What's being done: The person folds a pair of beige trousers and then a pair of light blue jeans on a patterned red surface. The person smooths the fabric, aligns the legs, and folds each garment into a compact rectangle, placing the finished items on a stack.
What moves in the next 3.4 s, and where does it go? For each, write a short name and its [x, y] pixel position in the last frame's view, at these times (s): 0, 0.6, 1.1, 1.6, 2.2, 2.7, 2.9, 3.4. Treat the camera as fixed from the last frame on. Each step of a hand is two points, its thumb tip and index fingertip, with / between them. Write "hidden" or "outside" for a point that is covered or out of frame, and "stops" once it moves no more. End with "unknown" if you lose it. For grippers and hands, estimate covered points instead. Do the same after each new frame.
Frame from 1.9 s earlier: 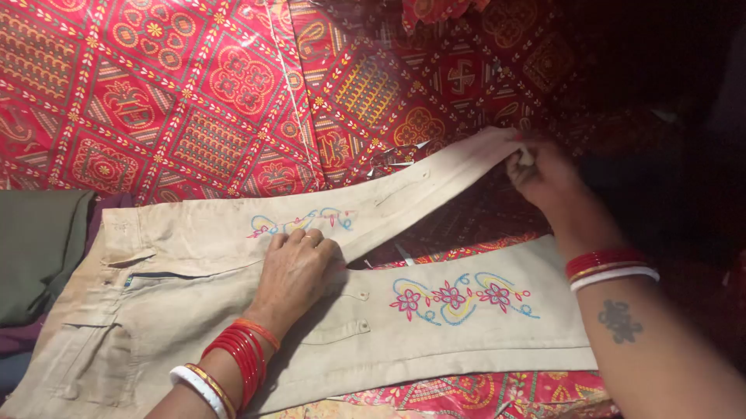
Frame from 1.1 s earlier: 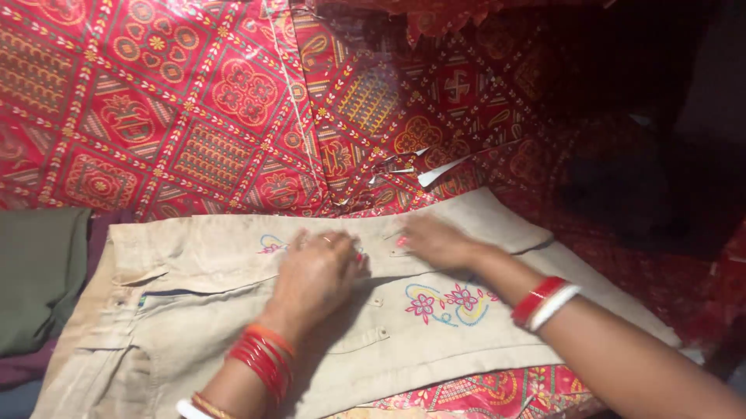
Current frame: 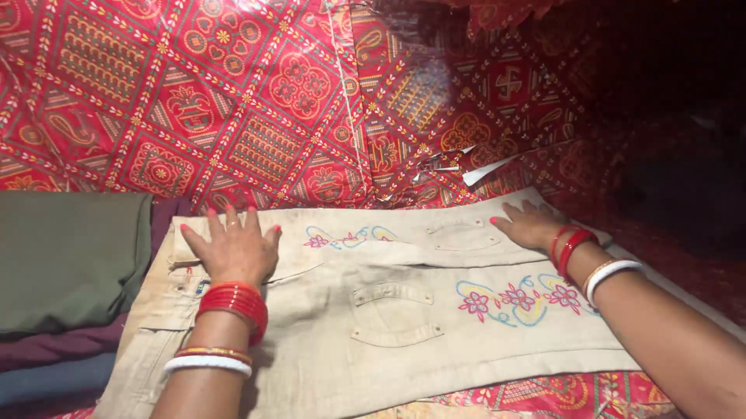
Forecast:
left hand: [276, 229]/[249, 204] [299, 239]/[272, 220] [327, 240]/[302, 223] [331, 249]/[312, 232] [333, 237]/[311, 203] [267, 236]/[236, 208] [255, 231]/[231, 197] [261, 211]/[249, 197]
right hand: [491, 222]/[502, 201] [481, 231]/[483, 211] [480, 229]/[478, 211] [487, 231]/[486, 213] [490, 231]/[489, 212] [491, 228]/[493, 210] [495, 223]/[500, 215] [492, 219]/[492, 186]

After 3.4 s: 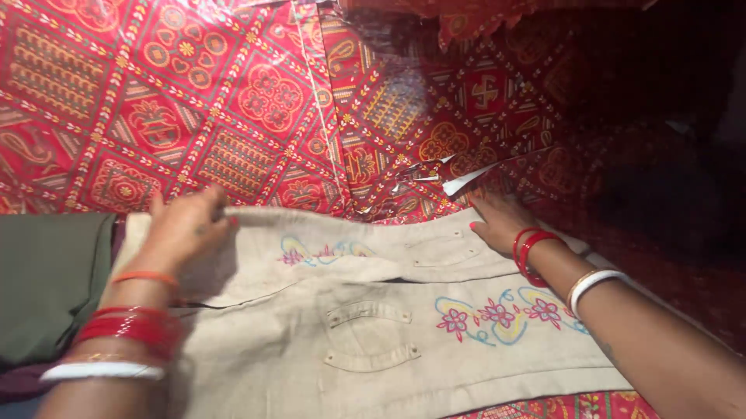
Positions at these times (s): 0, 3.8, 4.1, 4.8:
beige embroidered trousers: [364, 308] [400, 355] [410, 334] [403, 356]
left hand: [236, 223]/[223, 209] outside outside outside

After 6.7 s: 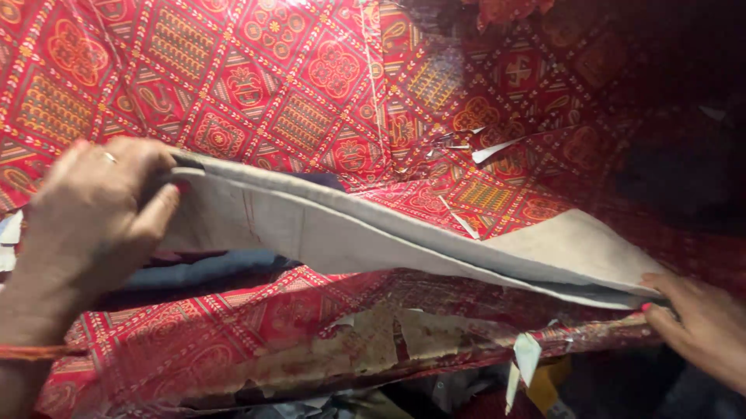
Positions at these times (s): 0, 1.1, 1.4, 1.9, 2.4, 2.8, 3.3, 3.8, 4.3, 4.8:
beige embroidered trousers: [402, 242] [388, 212] [367, 276] [373, 288] [374, 267] [384, 287] [398, 275] [405, 271] [412, 267] [439, 260]
left hand: [174, 190]/[163, 171] [92, 156]/[91, 149] [153, 245]/[157, 244] [190, 269]/[192, 259] [473, 261]/[460, 230] [429, 226]/[431, 221] [420, 322]/[409, 299] [395, 291]/[397, 282] [415, 301]/[413, 262] [421, 319]/[415, 317]
right hand: [645, 307]/[647, 278] [712, 202]/[705, 187] [591, 178]/[577, 174] [537, 197]/[531, 193] [523, 184]/[519, 171] [482, 230]/[478, 206] stops

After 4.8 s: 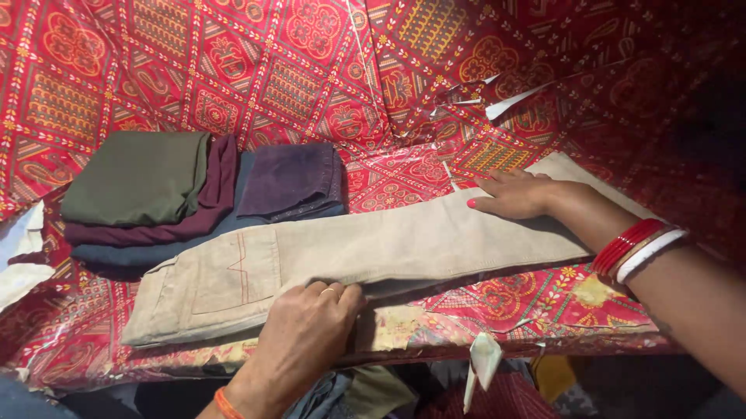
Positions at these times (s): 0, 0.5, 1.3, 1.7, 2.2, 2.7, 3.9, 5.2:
beige embroidered trousers: [379, 250] [378, 255] [379, 258] [376, 263] [364, 265] [354, 265] [371, 269] [371, 270]
left hand: [352, 310]/[344, 308] [321, 325]/[314, 326] [294, 346]/[313, 310] [306, 355]/[319, 319] [322, 297]/[337, 257] [327, 295]/[337, 260] [318, 281]/[321, 247] [321, 282]/[323, 249]

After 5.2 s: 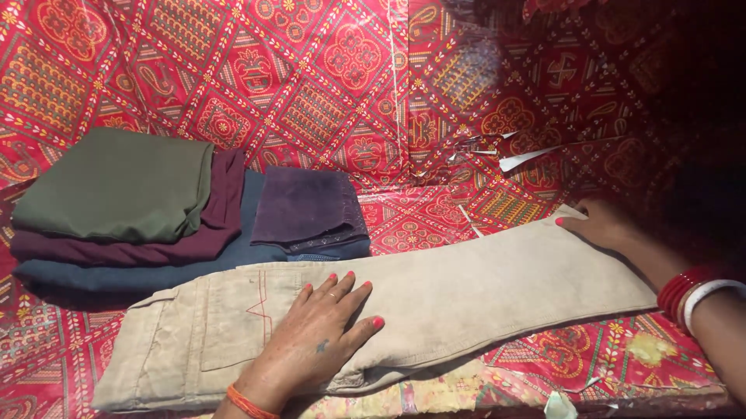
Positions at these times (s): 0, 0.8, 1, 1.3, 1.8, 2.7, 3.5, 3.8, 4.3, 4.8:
beige embroidered trousers: [390, 308] [391, 309] [390, 306] [398, 305] [400, 303] [400, 303] [382, 259] [359, 260] [359, 258] [364, 262]
left hand: [376, 326]/[365, 286] [376, 328]/[363, 288] [371, 326]/[358, 285] [304, 335]/[286, 288] [169, 334]/[140, 315] [165, 300]/[181, 295] [233, 187]/[202, 160] [474, 248]/[465, 214] [510, 268]/[486, 229] [486, 263]/[451, 227]
right hand: [560, 223]/[577, 210] [559, 223]/[576, 208] [558, 221]/[574, 206] [555, 217]/[572, 199] [554, 217]/[570, 205] [559, 214]/[575, 203] [580, 213]/[585, 205] [575, 213]/[580, 198] [490, 245]/[488, 220] [546, 219]/[554, 205]

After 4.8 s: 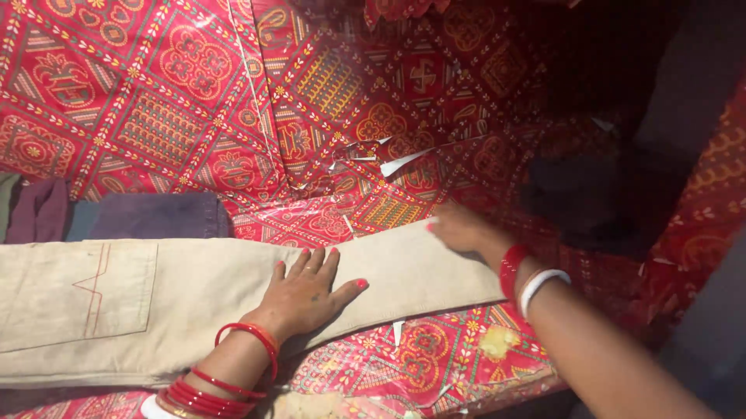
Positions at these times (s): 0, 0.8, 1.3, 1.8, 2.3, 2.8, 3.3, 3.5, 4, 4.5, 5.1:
beige embroidered trousers: [239, 300] [235, 301] [239, 297] [240, 296] [200, 286] [178, 293] [186, 293] [185, 293] [313, 289] [333, 295] [326, 298]
left hand: [363, 286]/[332, 250] [359, 287]/[329, 249] [358, 288]/[328, 251] [352, 283]/[326, 252] [260, 195]/[284, 207] [252, 242]/[236, 194] [249, 249]/[246, 201] [251, 252]/[249, 210] [298, 254]/[290, 225] [321, 293]/[318, 268] [321, 294]/[316, 276]
right hand: [429, 227]/[435, 212] [454, 224]/[466, 222] [456, 221]/[457, 202] [460, 222]/[457, 194] [330, 187]/[322, 147] [315, 243]/[316, 210] [350, 250]/[367, 238] [354, 255]/[377, 256] [445, 222]/[444, 208] [397, 248]/[412, 245] [370, 255]/[371, 239]

